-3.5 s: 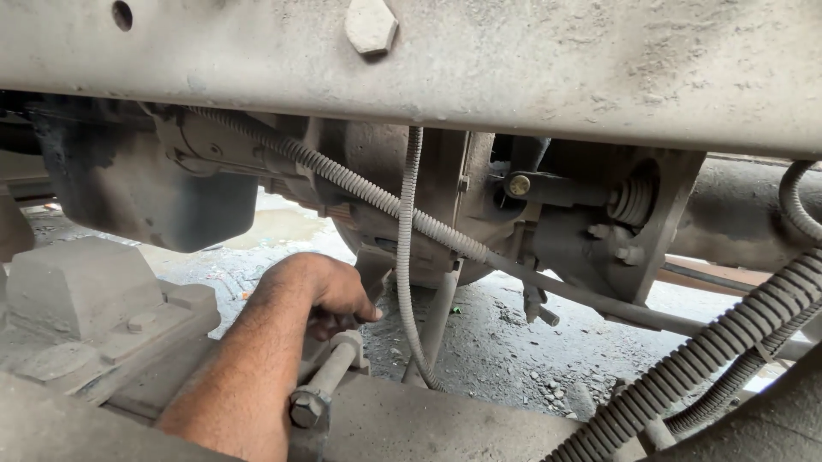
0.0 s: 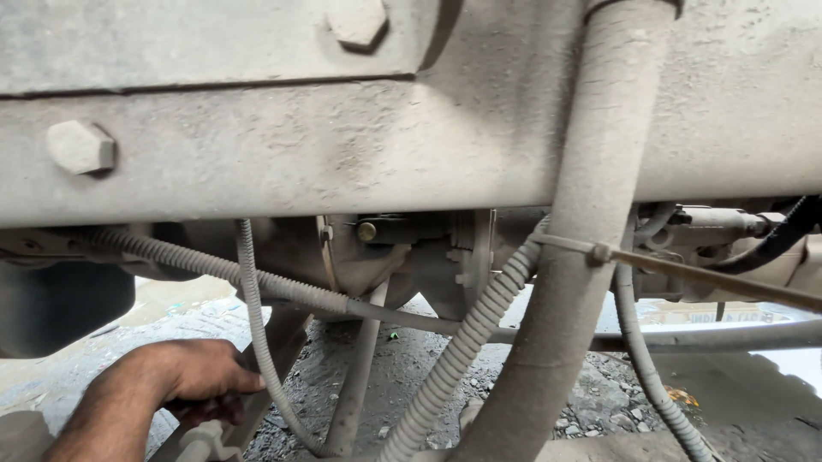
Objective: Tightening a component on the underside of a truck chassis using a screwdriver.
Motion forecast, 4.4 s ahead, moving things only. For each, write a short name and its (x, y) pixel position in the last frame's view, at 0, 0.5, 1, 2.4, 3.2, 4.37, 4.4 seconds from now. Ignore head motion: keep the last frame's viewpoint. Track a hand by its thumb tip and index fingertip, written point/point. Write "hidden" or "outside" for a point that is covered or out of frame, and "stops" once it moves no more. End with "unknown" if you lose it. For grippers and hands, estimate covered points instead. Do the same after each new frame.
green-handled screwdriver: hidden hidden (351, 387) (270, 373) (286, 379) (275, 398) (277, 399)
left hand: (261, 381)/(238, 416) (267, 368)/(237, 399) (287, 363)/(273, 381) (276, 324)/(287, 347) (284, 349)/(279, 359) (279, 332)/(287, 360) (280, 333)/(287, 360)

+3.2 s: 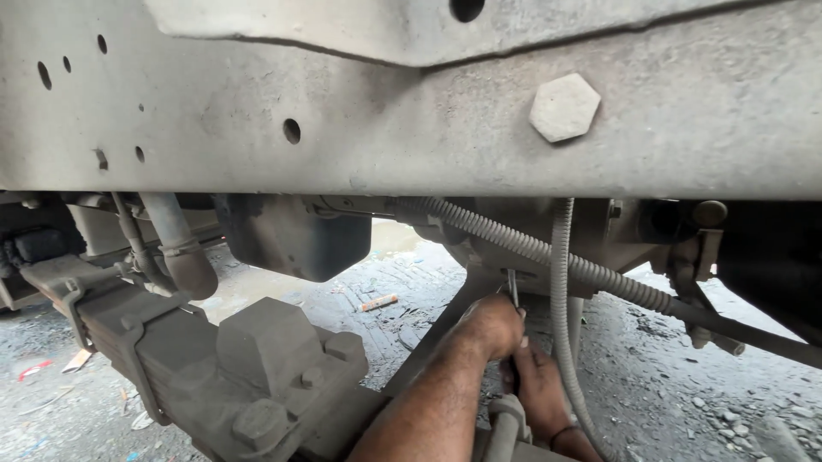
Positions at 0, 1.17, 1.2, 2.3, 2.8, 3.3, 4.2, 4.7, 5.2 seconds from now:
green-handled screwdriver: (515, 340) (516, 358) (517, 359) (503, 348) (521, 347) (503, 345) (498, 354) (500, 368) (512, 348)
left hand: (527, 308)/(514, 317) (529, 290)/(530, 321) (529, 290)/(529, 321) (519, 313)/(506, 318) (522, 301)/(511, 314) (527, 289)/(515, 311) (521, 312)/(508, 320) (508, 335)/(495, 332) (519, 312)/(505, 321)
right hand: (521, 339)/(507, 359) (509, 349)/(490, 358) (510, 347)/(494, 361) (497, 348)/(497, 363) (512, 334)/(507, 353) (510, 323)/(497, 357) (512, 338)/(506, 351) (507, 338)/(504, 379) (512, 323)/(507, 368)

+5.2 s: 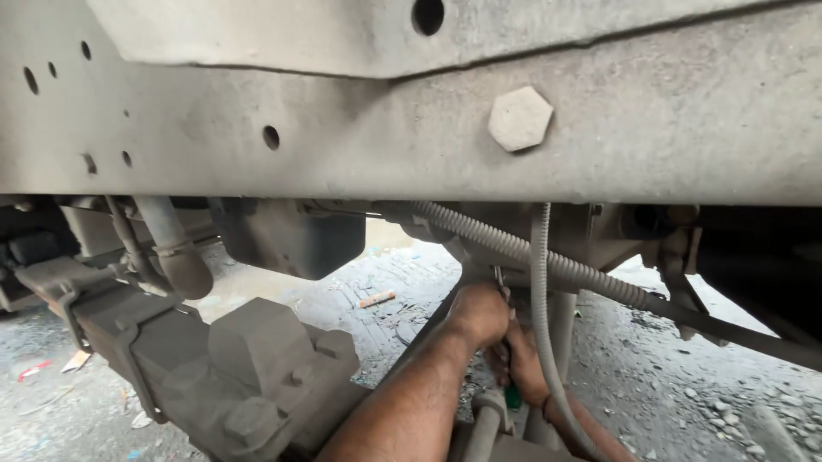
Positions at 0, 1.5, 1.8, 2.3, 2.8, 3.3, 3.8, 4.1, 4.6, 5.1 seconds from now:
green-handled screwdriver: (506, 341) (492, 346) (507, 338) (520, 343) (498, 337) (495, 345) (502, 346) (482, 351) (507, 340) (507, 340)
left hand: (512, 306)/(500, 314) (512, 289)/(504, 317) (515, 290)/(506, 307) (519, 305)/(511, 312) (506, 290)/(497, 305) (512, 302)/(501, 316) (507, 310)/(496, 315) (501, 296)/(491, 311) (508, 296)/(501, 310) (515, 302)/(504, 309)
right hand: (506, 316)/(500, 361) (499, 316)/(492, 360) (511, 323)/(504, 352) (520, 317)/(511, 354) (494, 346)/(489, 342) (510, 334)/(510, 360) (505, 320)/(508, 368) (498, 323)/(496, 371) (505, 316)/(507, 352) (509, 314)/(493, 345)

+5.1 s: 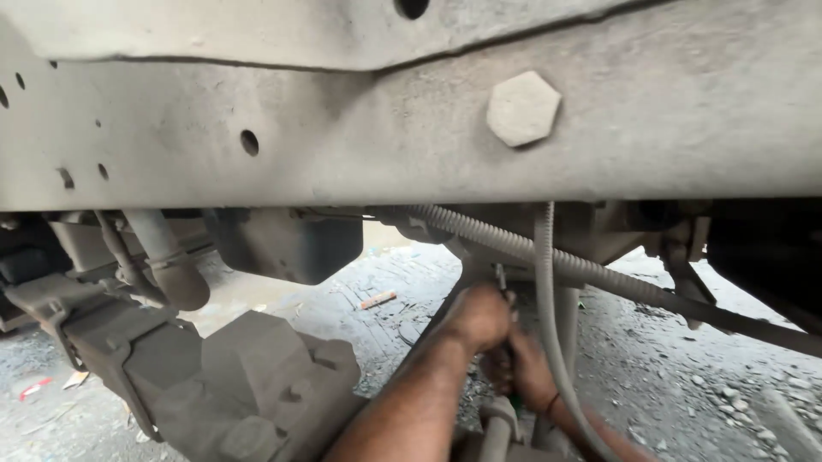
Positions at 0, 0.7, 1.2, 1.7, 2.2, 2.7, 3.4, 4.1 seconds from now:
green-handled screwdriver: (509, 341) (495, 354) (488, 358) (487, 346) (500, 347) (510, 349) (488, 350) (492, 340)
right hand: (509, 315)/(494, 348) (506, 325)/(505, 366) (503, 338)/(497, 362) (510, 315)/(509, 356) (505, 314)/(502, 361) (501, 326)/(502, 370) (500, 317)/(489, 362) (506, 315)/(494, 352)

